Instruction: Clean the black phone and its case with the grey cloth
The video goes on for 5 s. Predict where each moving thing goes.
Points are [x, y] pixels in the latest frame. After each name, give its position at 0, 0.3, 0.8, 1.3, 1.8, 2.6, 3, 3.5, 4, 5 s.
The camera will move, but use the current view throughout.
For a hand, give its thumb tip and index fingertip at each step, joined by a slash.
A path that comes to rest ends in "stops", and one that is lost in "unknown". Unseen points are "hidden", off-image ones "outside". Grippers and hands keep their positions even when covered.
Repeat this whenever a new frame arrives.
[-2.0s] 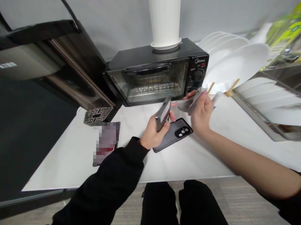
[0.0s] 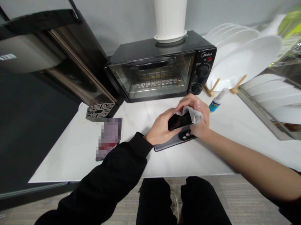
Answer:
black phone: [179, 121] [175, 121] [175, 122] [176, 127] [178, 128] [171, 124] [174, 124] [174, 124] [176, 123] [177, 125]
grey cloth: [193, 115] [183, 124] [187, 124] [191, 126] [191, 123] [182, 129] [186, 124] [186, 124] [187, 120] [185, 114]
left hand: [185, 127]/[184, 115] [182, 127]/[184, 114] [177, 128]/[181, 115] [173, 127]/[180, 117] [172, 127]/[179, 117] [168, 124]/[177, 110] stops
right hand: [199, 105]/[176, 113] [191, 122]/[171, 117] [195, 119]/[169, 115] [199, 123]/[172, 121] [200, 118]/[171, 118] [185, 136]/[164, 122] [192, 125]/[168, 119] [192, 123]/[168, 117] [193, 118]/[169, 113] [194, 112]/[173, 99]

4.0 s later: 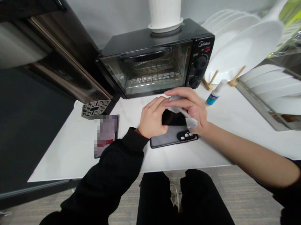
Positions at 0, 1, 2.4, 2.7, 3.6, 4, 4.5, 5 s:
grey cloth: [184, 114] [182, 107] [179, 108] [177, 108] [176, 106] [178, 107] [177, 105] [180, 100]
left hand: [166, 119]/[173, 104] [166, 120]/[172, 105] [168, 121]/[176, 108] [171, 121]/[177, 109] [167, 119]/[176, 106] [169, 120]/[174, 109] [167, 119]/[175, 104] [167, 119]/[175, 102]
right hand: [190, 111]/[165, 107] [191, 105]/[169, 92] [192, 101]/[169, 104] [185, 112]/[166, 101] [180, 109]/[170, 100] [177, 122]/[170, 97] [176, 114]/[171, 92] [184, 93]/[176, 89]

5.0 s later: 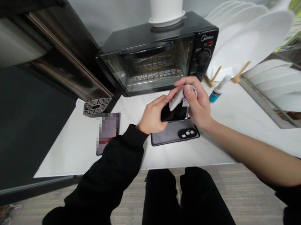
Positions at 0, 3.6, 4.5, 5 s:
black phone: [174, 112] [169, 120] [175, 97] [164, 128]
grey cloth: [181, 97] [170, 111] [163, 113] [169, 125]
left hand: [169, 117]/[176, 100] [173, 104]/[178, 104] [171, 107]/[171, 97] [172, 107]/[176, 106]
right hand: [186, 91]/[177, 87] [168, 112]/[154, 97] [158, 128]/[146, 117] [163, 119]/[151, 109]

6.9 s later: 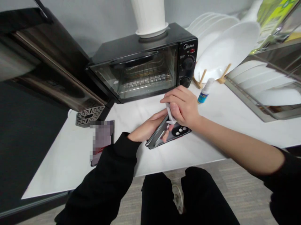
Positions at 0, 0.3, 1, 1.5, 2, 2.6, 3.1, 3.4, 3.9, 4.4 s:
black phone: [159, 132] [163, 118] [168, 120] [165, 121] [165, 124] [166, 124] [163, 123] [162, 121] [161, 118] hidden
grey cloth: [170, 114] [179, 99] [184, 91] [173, 119] [172, 123] [173, 121] [168, 125] [161, 108] [167, 121] [159, 121]
translucent black phone case: [170, 134] [170, 134] [170, 134] [170, 134] [170, 134] [165, 141] [160, 144] stops
left hand: [173, 114]/[180, 116] [173, 120]/[183, 122] [170, 122]/[174, 104] [171, 125]/[167, 118] [173, 125]/[164, 123] [172, 125]/[170, 121] [171, 125]/[165, 122] [167, 122]/[166, 117] [165, 121]/[167, 107] [170, 121]/[166, 114]
right hand: [168, 105]/[160, 105] [184, 83]/[178, 102] [204, 82]/[178, 92] [168, 107]/[156, 113] [171, 114]/[164, 124] [174, 116]/[166, 123] [169, 127]/[167, 126] [159, 132]/[144, 127] [171, 118]/[151, 110] [157, 130]/[148, 125]

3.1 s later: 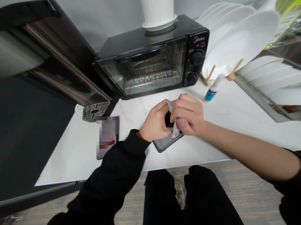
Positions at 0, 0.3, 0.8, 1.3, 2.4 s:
black phone: [169, 119] [168, 117] [167, 115] hidden [161, 113]
grey cloth: [175, 122] [169, 104] [175, 117] [165, 117] [166, 104]
left hand: [178, 123]/[171, 119] [173, 119]/[172, 114] [171, 118]/[174, 103] [176, 118]/[172, 110] [176, 114]/[168, 97]
right hand: [178, 123]/[173, 123] [166, 128]/[151, 123] [179, 114]/[158, 106] [164, 126]/[154, 121] [165, 121]/[149, 101]

